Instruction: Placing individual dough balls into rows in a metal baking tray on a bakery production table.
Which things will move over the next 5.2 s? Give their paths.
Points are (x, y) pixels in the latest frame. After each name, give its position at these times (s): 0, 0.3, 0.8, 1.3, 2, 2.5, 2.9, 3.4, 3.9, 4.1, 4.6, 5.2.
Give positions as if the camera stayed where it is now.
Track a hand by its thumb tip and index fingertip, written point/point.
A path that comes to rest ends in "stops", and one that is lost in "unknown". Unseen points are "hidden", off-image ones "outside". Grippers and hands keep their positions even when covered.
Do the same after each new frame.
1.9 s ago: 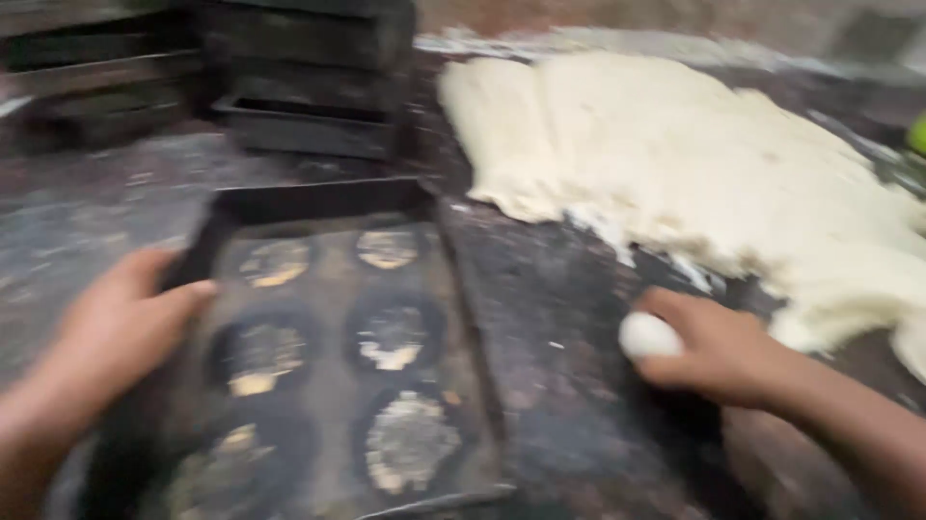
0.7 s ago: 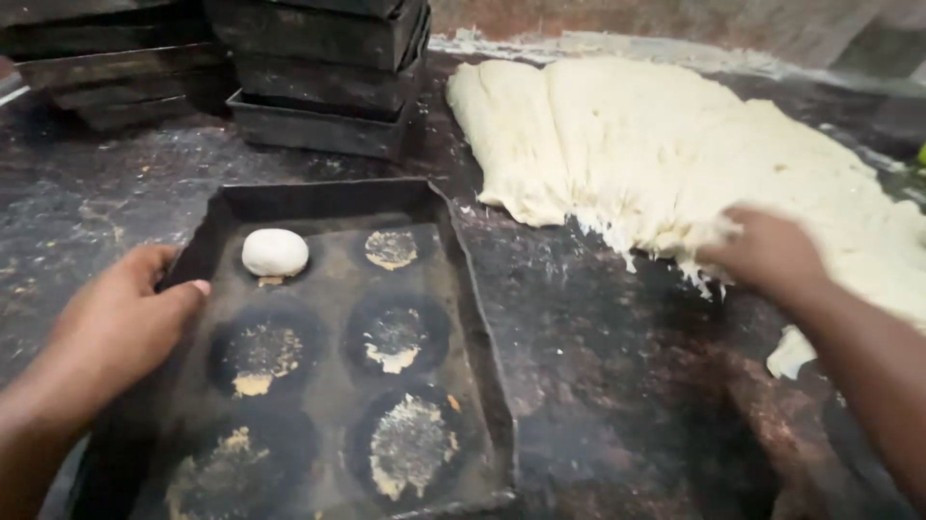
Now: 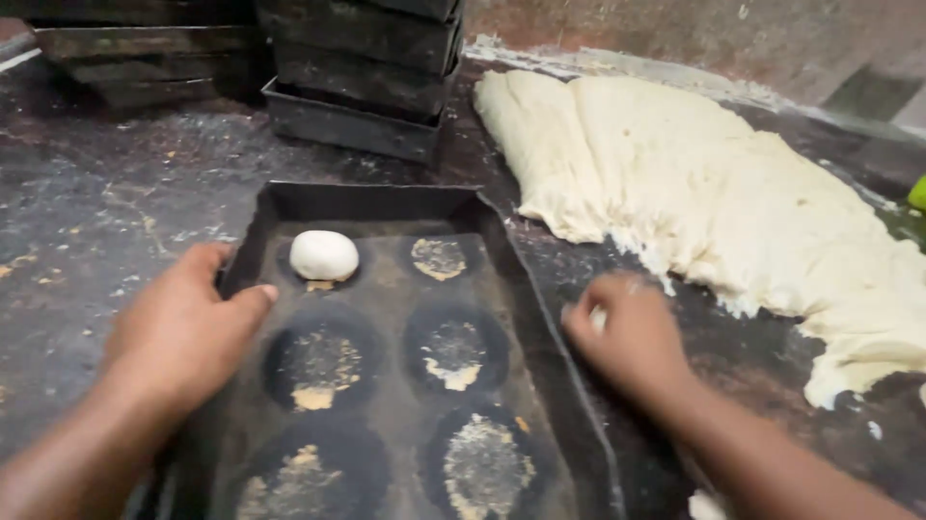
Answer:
white dough ball: (598, 318) hidden hidden hidden (672, 343) (693, 344) (709, 345) (683, 431) (700, 380) (584, 186) (447, 255) (447, 255)
left hand: (270, 290)/(232, 262) (268, 293)/(232, 265) (262, 291)/(245, 272) (263, 298)/(237, 279) (266, 297)/(244, 276) (279, 297)/(244, 268) (279, 291)/(239, 265) (250, 291)/(234, 274) (251, 291)/(230, 277) (256, 288)/(237, 269) (241, 285)/(225, 260) (238, 289)/(229, 274)
right hand: (583, 333)/(602, 323) (619, 309)/(628, 312) (683, 378)/(661, 353) (807, 372)/(805, 356) (642, 350)/(645, 340) (648, 418)/(645, 402) (663, 352)/(674, 347) (650, 396)/(657, 385) (702, 407)/(690, 358) (590, 235)/(588, 189) (504, 229)/(513, 207) (688, 313)/(693, 301)

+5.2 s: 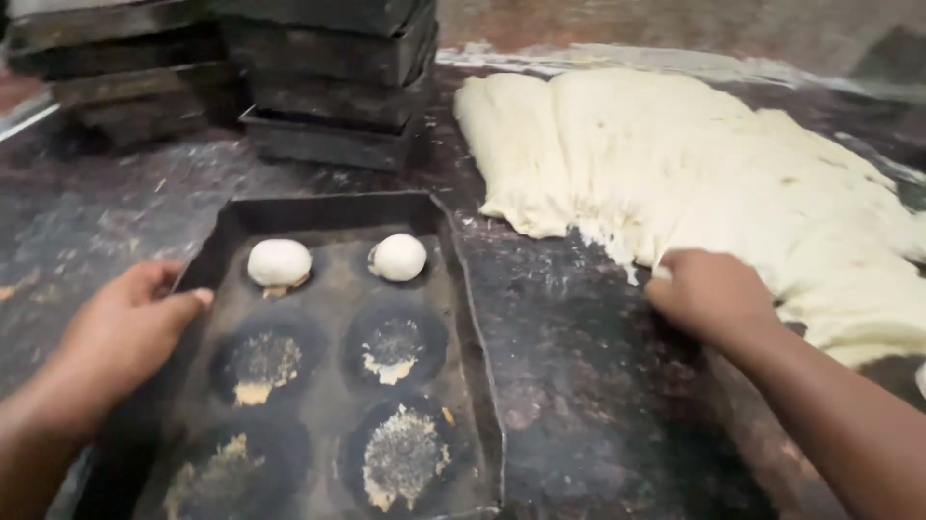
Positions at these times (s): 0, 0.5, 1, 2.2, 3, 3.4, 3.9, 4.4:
white dough ball: (661, 273) (542, 354) (595, 348) hidden (352, 217) (286, 344) (260, 348) (260, 348)
left hand: (214, 289)/(209, 277) (216, 281)/(206, 270) (227, 289)/(220, 273) (228, 287)/(221, 275) (210, 268)/(211, 265) (206, 266)/(206, 261) (222, 283)/(220, 276) (215, 279)/(216, 275)
right hand: (659, 291)/(669, 280) (541, 360)/(556, 350) (567, 326)/(574, 319) (580, 363)/(593, 352) (318, 285)/(342, 223) (276, 312)/(291, 298) (648, 225)/(664, 218) (611, 337)/(630, 301)

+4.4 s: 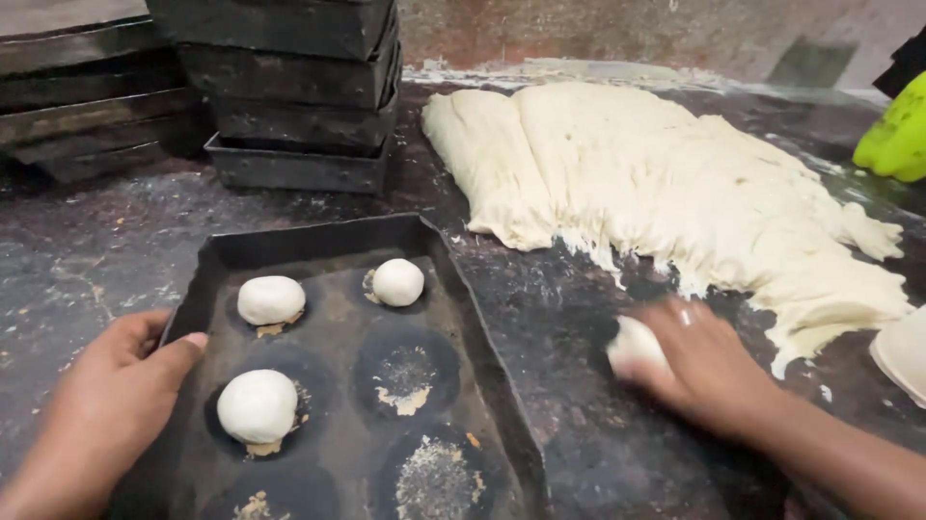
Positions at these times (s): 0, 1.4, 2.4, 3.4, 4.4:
white dough ball: (635, 348) (575, 334) hidden (401, 379) (409, 373)
right hand: (620, 357)/(631, 320) (562, 348)/(569, 339) (612, 373)/(618, 365) (437, 358)/(438, 332) (600, 344)/(612, 321)

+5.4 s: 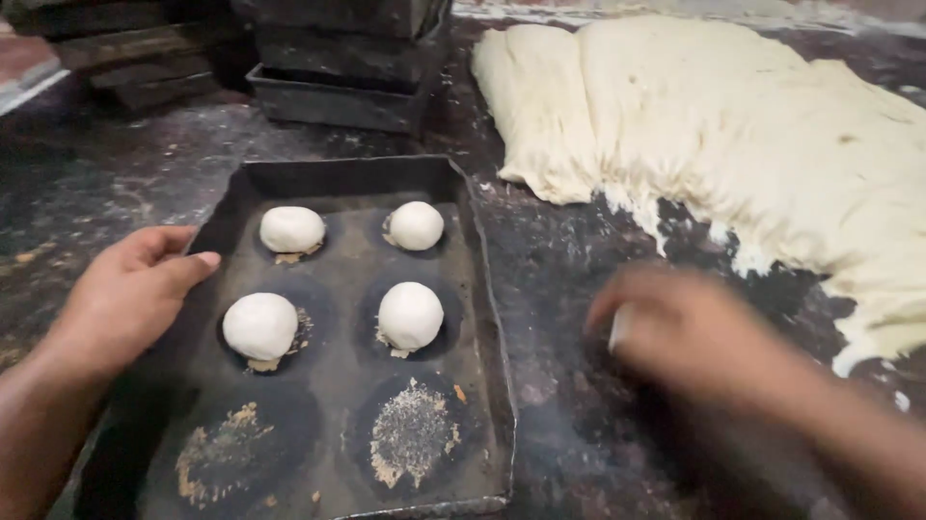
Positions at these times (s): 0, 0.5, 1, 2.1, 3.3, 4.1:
white dough ball: (622, 326) (652, 370) hidden (671, 337) (252, 425) (252, 425)
right hand: (629, 315)/(611, 298) (631, 336)/(620, 315) (602, 293)/(614, 293) (653, 366)/(646, 307) (620, 170)/(640, 150) (577, 376)/(603, 373)

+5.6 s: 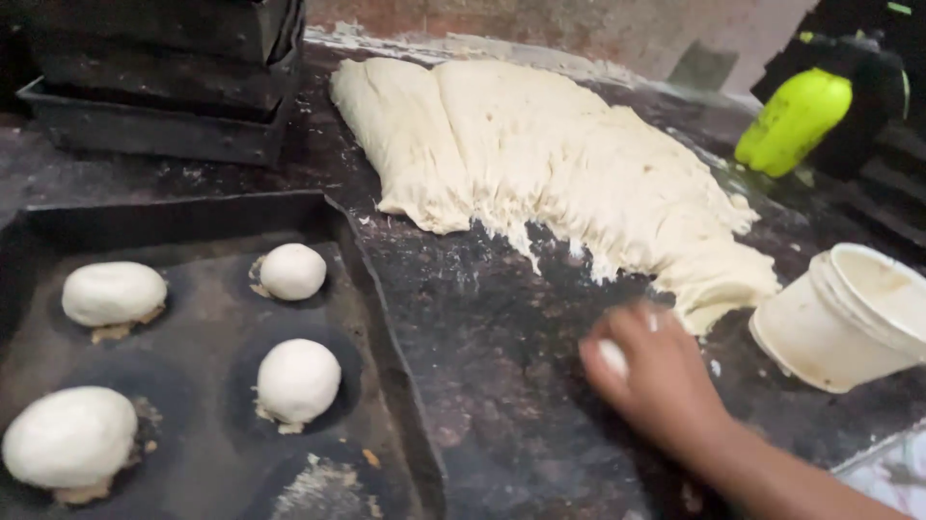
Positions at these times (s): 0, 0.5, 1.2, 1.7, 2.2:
white dough ball: (69, 436) (69, 436) (69, 436) (69, 436) (126, 415)
white dough ball: (612, 357) (594, 357) (564, 358) outside (354, 495)
right hand: (576, 365)/(586, 359) (561, 359)/(573, 354) (522, 416)/(534, 358) (316, 516)/(340, 499) (274, 359)/(288, 367)

